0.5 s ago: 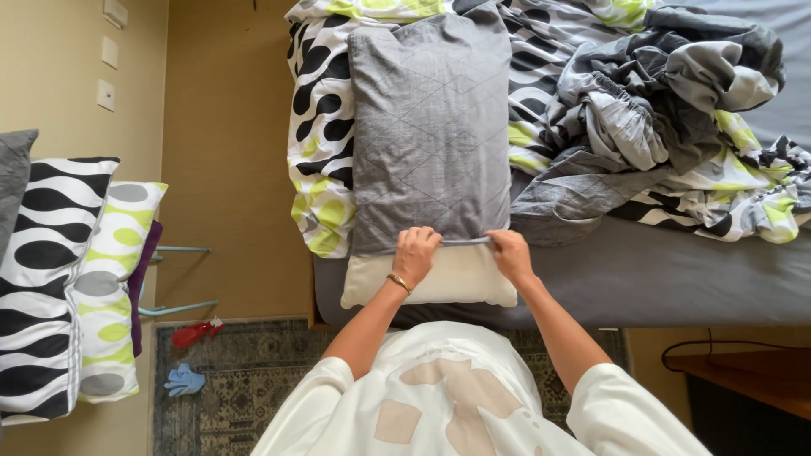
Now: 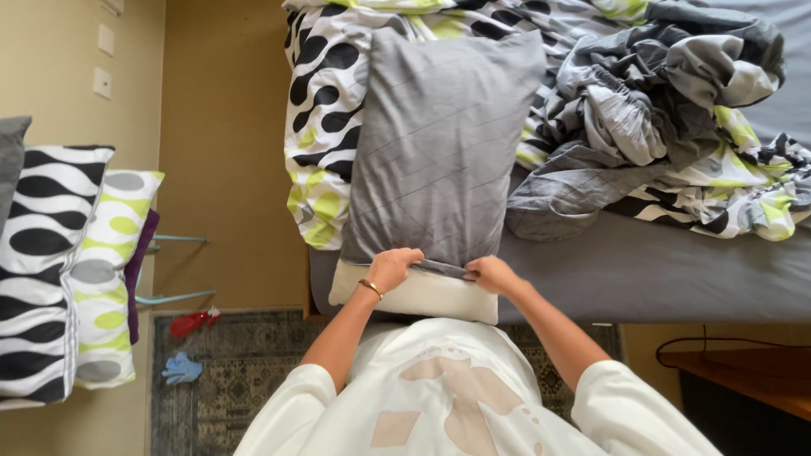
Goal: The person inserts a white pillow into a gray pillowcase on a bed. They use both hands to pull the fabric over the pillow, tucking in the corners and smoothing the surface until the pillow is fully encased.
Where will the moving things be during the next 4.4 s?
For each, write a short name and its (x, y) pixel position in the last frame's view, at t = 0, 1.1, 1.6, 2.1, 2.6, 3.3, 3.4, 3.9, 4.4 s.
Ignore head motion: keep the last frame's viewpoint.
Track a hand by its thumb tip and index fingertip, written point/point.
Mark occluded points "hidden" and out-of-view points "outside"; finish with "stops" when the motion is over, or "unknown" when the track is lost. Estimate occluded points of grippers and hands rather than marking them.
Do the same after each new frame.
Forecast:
gray pillowcase: (437, 152) (391, 84) (388, 121) (395, 126) (398, 130) (393, 133) (396, 130) (397, 91) (392, 94)
white pillow: (424, 294) (427, 247) (420, 254) (423, 263) (424, 272) (423, 268) (425, 271) (428, 256) (425, 252)
left hand: (410, 259)/(423, 259) (337, 176)/(339, 188) (402, 243)/(392, 221) (383, 241)/(391, 243) (386, 260)/(387, 259) (379, 201)/(355, 190) (381, 186)/(364, 183) (409, 235)/(383, 200) (393, 210)/(398, 206)
right hand: (464, 277)/(475, 280) (469, 119)/(489, 118) (458, 230)/(458, 203) (452, 217)/(453, 219) (450, 232)/(456, 231) (453, 188)/(464, 174) (442, 179)/(454, 164) (416, 191)/(408, 179) (444, 195)/(432, 190)

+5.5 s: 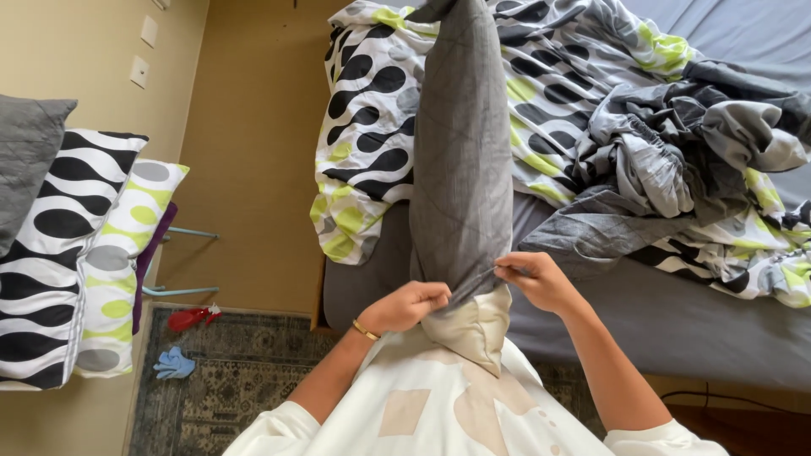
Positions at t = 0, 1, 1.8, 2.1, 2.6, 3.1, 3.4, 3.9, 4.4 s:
gray pillowcase: (463, 152) (459, 158) (465, 143) (476, 142) (477, 146) (473, 159) (464, 160) (477, 152) (470, 161)
white pillow: (471, 326) (473, 334) (444, 271) (451, 277) (451, 282) (446, 297) (444, 296) (470, 289) (465, 298)
left hand: (441, 297)/(452, 307) (453, 304)/(459, 307) (360, 271)/(364, 274) (417, 267)/(417, 242) (408, 240)/(416, 240) (393, 276)/(402, 278) (404, 259)/(409, 258) (446, 277)/(445, 256) (437, 281)/(438, 283)
right hand: (498, 273)/(495, 272) (469, 220)/(487, 250) (434, 258)/(434, 242) (467, 281)/(462, 250) (483, 262)/(472, 263) (467, 278)/(464, 280) (467, 285)/(463, 286) (519, 265)/(513, 257) (498, 268)/(491, 267)

